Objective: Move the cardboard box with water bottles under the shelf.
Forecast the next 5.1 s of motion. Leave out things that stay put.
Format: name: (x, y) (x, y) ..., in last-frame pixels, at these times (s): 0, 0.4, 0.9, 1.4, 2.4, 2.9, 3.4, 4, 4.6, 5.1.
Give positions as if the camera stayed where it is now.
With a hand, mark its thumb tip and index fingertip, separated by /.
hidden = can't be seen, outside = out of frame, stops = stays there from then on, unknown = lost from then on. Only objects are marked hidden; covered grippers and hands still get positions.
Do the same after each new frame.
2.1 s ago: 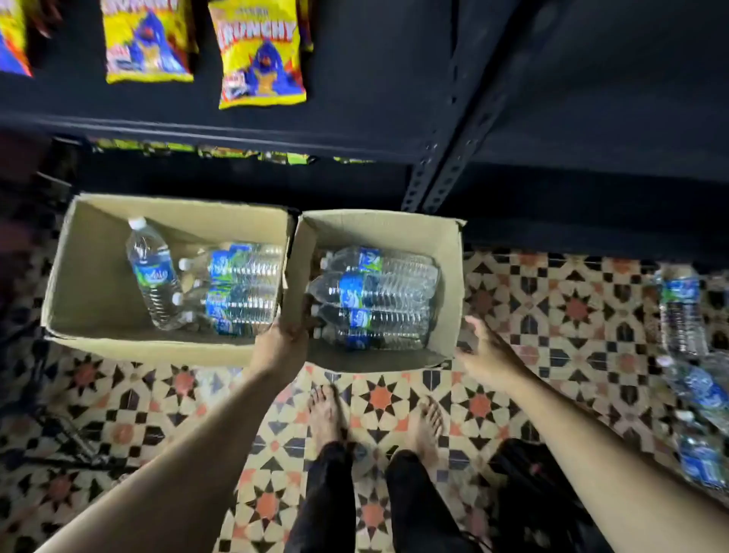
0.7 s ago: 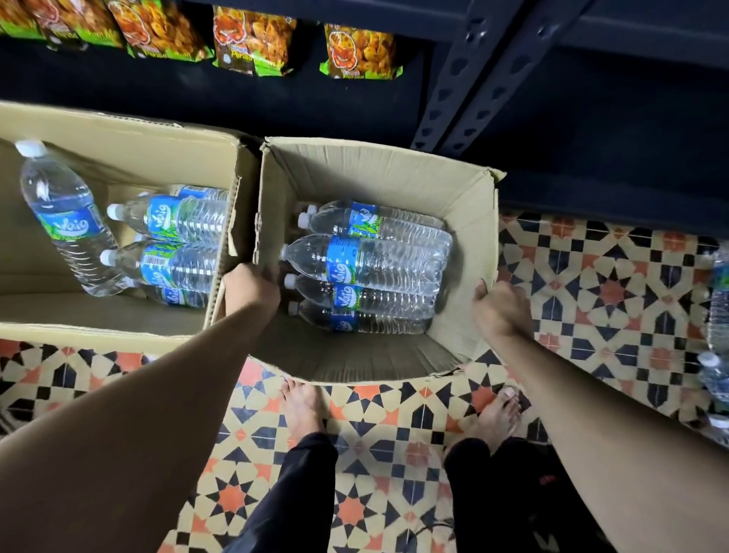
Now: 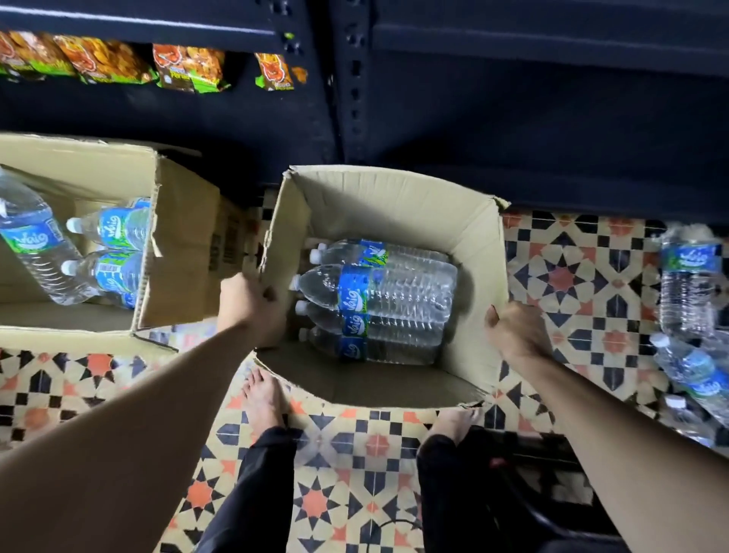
square cardboard box: (382, 287) (433, 299) (481, 292) (522, 283) (509, 283) (558, 292) stops
long rectangular cardboard box: (108, 245) (108, 245) (108, 245) (108, 245) (108, 245) (108, 245) (108, 245) (108, 245) (187, 260) (184, 249)
blue-label water bottle: (374, 292) (477, 305) (563, 293) (610, 284) (596, 290) stops
blue-label water bottle: (370, 325) (460, 339) (540, 324) (584, 317) (572, 322) stops
blue-label water bottle: (382, 257) (483, 271) (565, 259) (599, 249) (588, 254) stops
blue-label water bottle: (368, 349) (448, 363) (518, 347) (555, 337) (542, 341) (542, 341) hidden hidden hidden hidden
left hand: (272, 289)/(266, 299) (375, 294)/(366, 308) (470, 288)/(465, 300) (515, 280)/(516, 288) (537, 279)/(518, 286) (497, 263)/(469, 242) (105, 221)/(111, 204) outside outside outside
right hand: (498, 308)/(502, 327) (602, 327)/(610, 349) (698, 313)/(705, 329) outside outside (638, 280)/(661, 251) (240, 233)/(292, 194) (82, 229)/(140, 183) (163, 247)/(200, 233) (170, 243)/(192, 265)

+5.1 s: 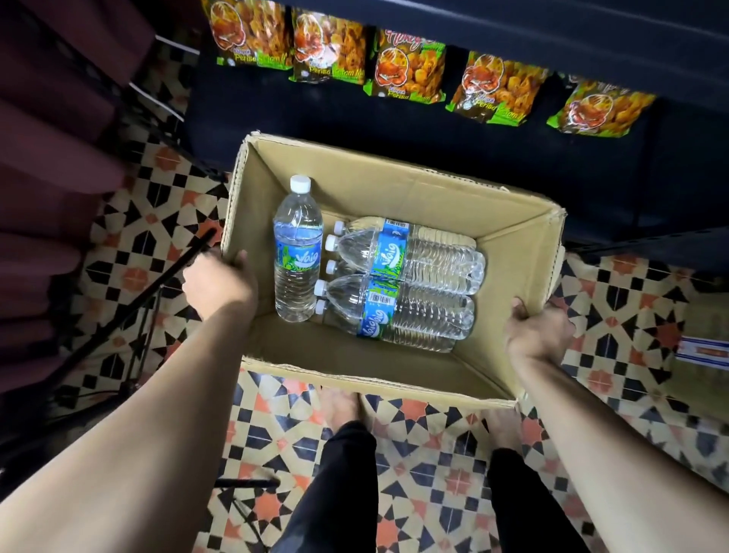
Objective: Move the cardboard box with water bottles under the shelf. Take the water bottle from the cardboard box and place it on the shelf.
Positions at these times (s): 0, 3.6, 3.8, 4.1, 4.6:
long rectangular cardboard box: (390, 271) (629, 323) stops
right hand: (520, 298)/(529, 322) outside outside outside outside

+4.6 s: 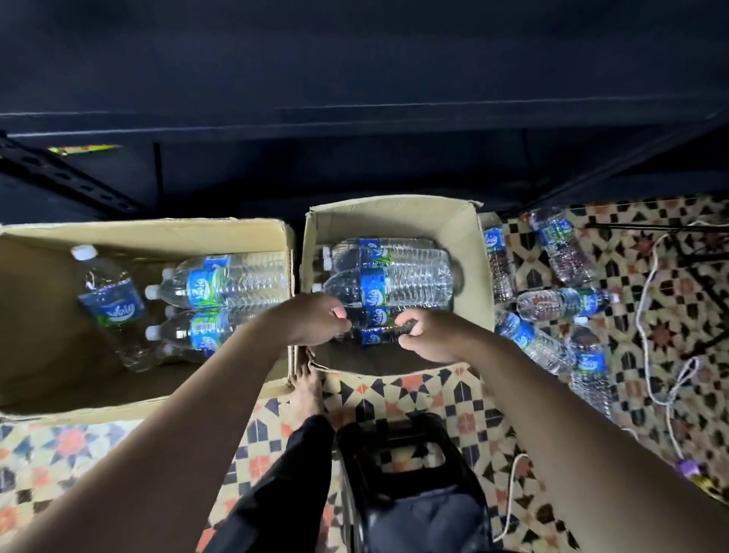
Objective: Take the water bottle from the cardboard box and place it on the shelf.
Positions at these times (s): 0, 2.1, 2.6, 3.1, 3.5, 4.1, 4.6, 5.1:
blue-label water bottle: (387, 286) (397, 294) (396, 287) (400, 282) (419, 272) (539, 268) (715, 217) outside
blue-label water bottle: (387, 316) (387, 316) (391, 313) (389, 315) (398, 322) (470, 314) (647, 247) outside
right hand: (399, 337)/(394, 321) (408, 304)/(399, 263) (406, 304)/(395, 260) (407, 296)/(404, 252) (415, 285)/(431, 249) (502, 267)/(542, 229) (598, 217)/(691, 166) outside

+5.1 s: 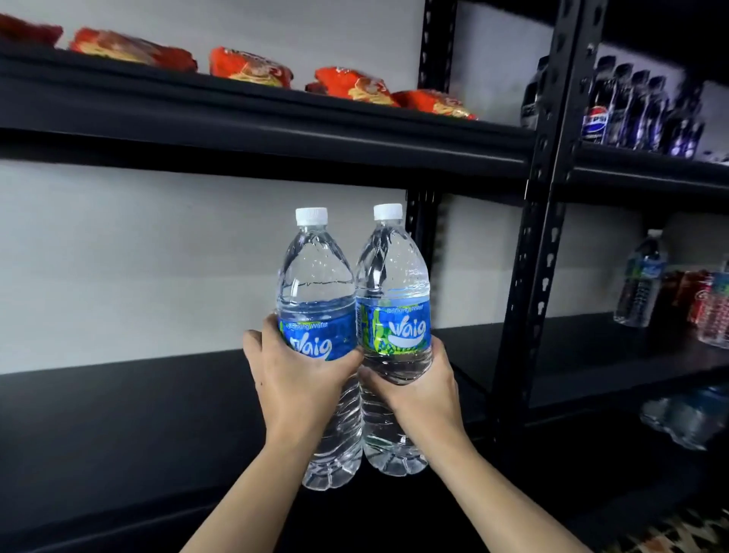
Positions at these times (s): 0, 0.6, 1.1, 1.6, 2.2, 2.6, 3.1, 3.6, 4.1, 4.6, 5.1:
blue-label water bottle: (394, 342) (383, 295) (388, 287) (381, 286) stops
blue-label water bottle: (320, 351) (329, 309) (332, 307) (322, 305) (327, 304) (329, 281) (326, 292) (324, 290) stops
left hand: (362, 343)/(304, 316) (355, 308)/(307, 283) (356, 309)/(312, 280) (346, 311)/(306, 283) (349, 307)/(309, 280) (349, 284)/(311, 262) (349, 305)/(302, 275) (341, 345)/(308, 340) stops
right hand: (355, 370)/(400, 330) (357, 310)/(392, 294) (366, 306)/(396, 294) (360, 307)/(386, 289) (365, 329)/(378, 316) (379, 365)/(398, 350) stops

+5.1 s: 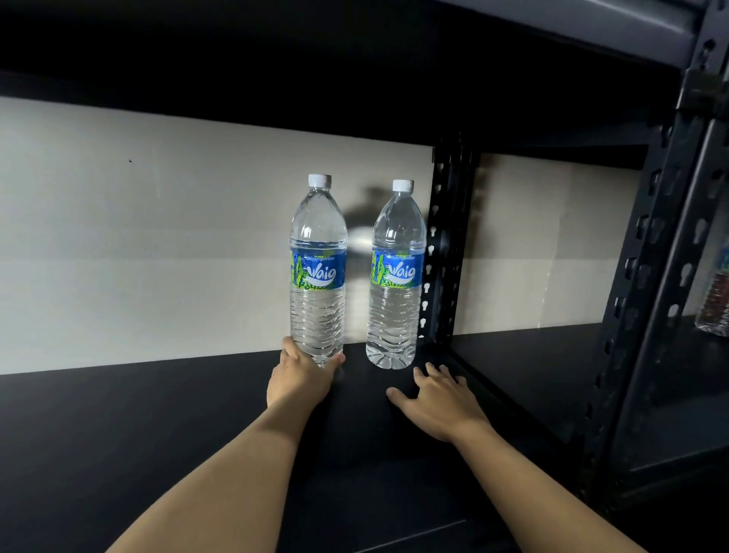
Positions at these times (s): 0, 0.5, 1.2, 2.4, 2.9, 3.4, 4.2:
blue-label water bottle: (318, 275) (317, 276) (333, 282) stops
left hand: (340, 351)/(295, 345) (343, 372)/(282, 341) outside unknown
right hand: (389, 388)/(416, 364) (391, 387)/(415, 370) (320, 512)/(326, 463) outside outside outside outside

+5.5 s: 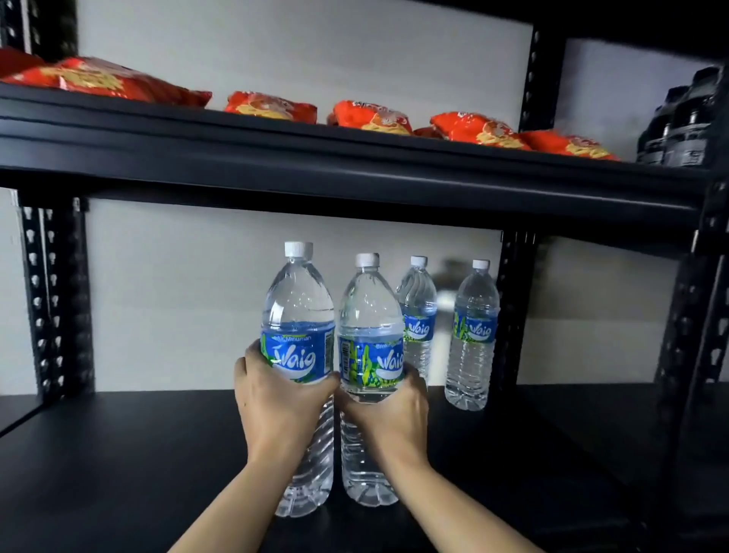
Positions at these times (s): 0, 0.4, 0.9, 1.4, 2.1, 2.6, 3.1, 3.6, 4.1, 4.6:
blue-label water bottle: (371, 382) (356, 327) (351, 336) (345, 330) stops
blue-label water bottle: (300, 382) (283, 348) (280, 342) (277, 341) (275, 341) (280, 334) (280, 333) (277, 332) (275, 328) (275, 326)
left hand: (334, 370)/(279, 342) (317, 345)/(268, 322) (313, 347)/(268, 320) (310, 345)/(265, 319) (305, 344)/(260, 318) (307, 334)/(264, 310) (305, 335)/(264, 313) (296, 386)/(252, 367) (292, 384)/(253, 367) (289, 385)/(251, 366)
right hand: (330, 385)/(382, 362) (328, 337)/(370, 325) (324, 350)/(367, 338) (316, 350)/(366, 333) (327, 379)/(366, 347) (324, 433)/(353, 409) (324, 432)/(352, 407) (323, 429)/(349, 408) stops

